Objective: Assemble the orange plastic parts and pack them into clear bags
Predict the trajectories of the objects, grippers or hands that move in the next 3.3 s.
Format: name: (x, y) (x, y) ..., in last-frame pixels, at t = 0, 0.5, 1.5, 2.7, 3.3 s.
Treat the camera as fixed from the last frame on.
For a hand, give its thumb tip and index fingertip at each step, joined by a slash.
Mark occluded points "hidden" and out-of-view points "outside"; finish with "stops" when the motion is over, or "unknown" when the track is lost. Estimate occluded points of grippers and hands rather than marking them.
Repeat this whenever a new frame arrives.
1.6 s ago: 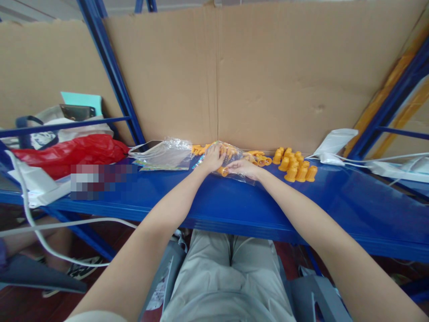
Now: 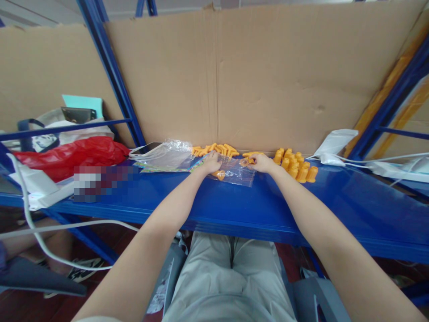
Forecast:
orange T-shaped plastic tool: (251, 161) (251, 161) (252, 137) (244, 164) (240, 168)
right hand: (247, 167)/(245, 161) (250, 165)/(245, 162) (258, 135)/(255, 135) (250, 163)/(249, 159) (243, 172)/(239, 171)

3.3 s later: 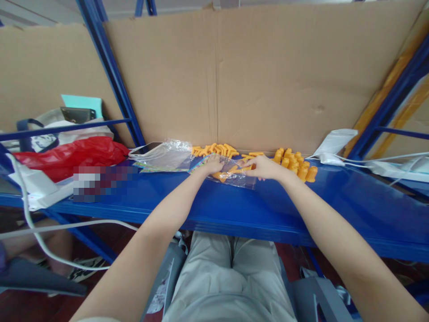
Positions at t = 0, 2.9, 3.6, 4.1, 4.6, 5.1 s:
orange T-shaped plastic tool: (240, 168) (229, 165) (233, 165) stops
orange plastic tool with flared head: hidden hidden hidden (261, 158) (263, 158) (270, 147)
right hand: (243, 172)/(239, 171) (237, 167)/(231, 163) (253, 154)/(254, 155) (259, 164)/(257, 161) (262, 160)/(262, 155) (268, 144)/(271, 134)

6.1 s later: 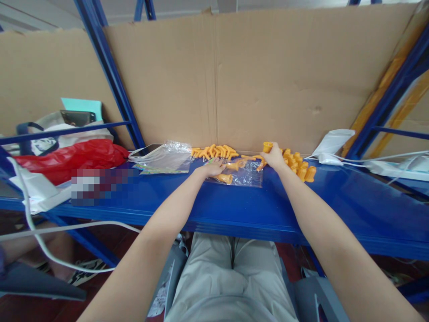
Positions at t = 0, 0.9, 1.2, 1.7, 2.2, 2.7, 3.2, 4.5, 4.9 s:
orange plastic tool with flared head: (265, 155) (261, 152) (260, 142) (263, 167) (245, 164) (242, 163) (242, 163) (245, 163) (244, 166)
right hand: (261, 153)/(265, 144) (261, 160)/(259, 160) (270, 149)/(264, 144) (280, 172)/(274, 171) (253, 169)/(252, 173) (252, 168)/(251, 170) (250, 165)/(251, 166) (245, 166)/(244, 164) (245, 165)/(243, 168)

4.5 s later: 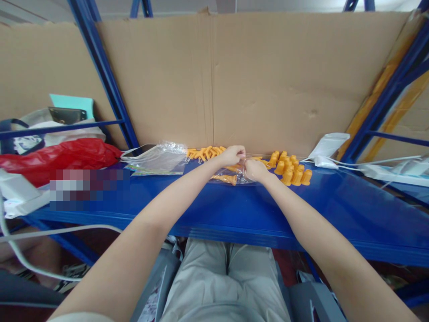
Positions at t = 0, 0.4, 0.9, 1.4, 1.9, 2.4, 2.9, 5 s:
orange plastic tool with flared head: (241, 165) (240, 168) (235, 170) (235, 171) (236, 170) (240, 174) (239, 171) (238, 167)
left hand: (242, 156)/(242, 159) (242, 156)/(243, 158) (232, 168)/(229, 160) (232, 170)/(228, 160) (230, 168)/(229, 159) (230, 171)/(228, 162) (219, 164)/(218, 163) (222, 166)/(217, 159)
right hand: (241, 169)/(240, 166) (242, 167)/(239, 171) (243, 170)/(242, 176) (238, 167)/(234, 167) (239, 167)/(234, 163) (242, 159)/(244, 173) (239, 171)/(239, 170) (235, 176)/(237, 166)

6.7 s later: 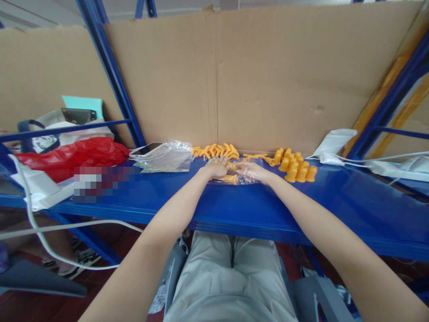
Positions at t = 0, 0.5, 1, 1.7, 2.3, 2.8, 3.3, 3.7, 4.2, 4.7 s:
orange plastic tool with loop handle: (257, 157) (257, 157) (257, 157) (257, 157) (257, 157) (257, 157) (257, 157) (257, 157) (258, 159) (254, 166)
right hand: (233, 172)/(232, 167) (243, 170)/(244, 170) (244, 167)/(243, 171) (251, 161)/(251, 165) (265, 165)/(259, 161) unknown

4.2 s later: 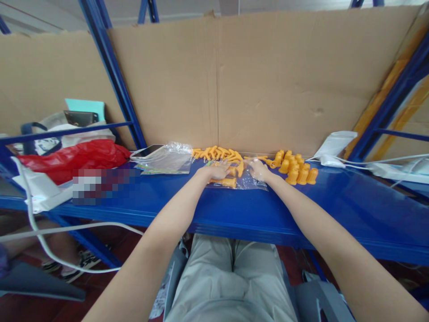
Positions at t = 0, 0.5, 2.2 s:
orange plastic tool with loop handle: (259, 161) (255, 168) (248, 166)
right hand: (251, 169)/(241, 161) (257, 171)/(250, 166) (252, 169)/(252, 171)

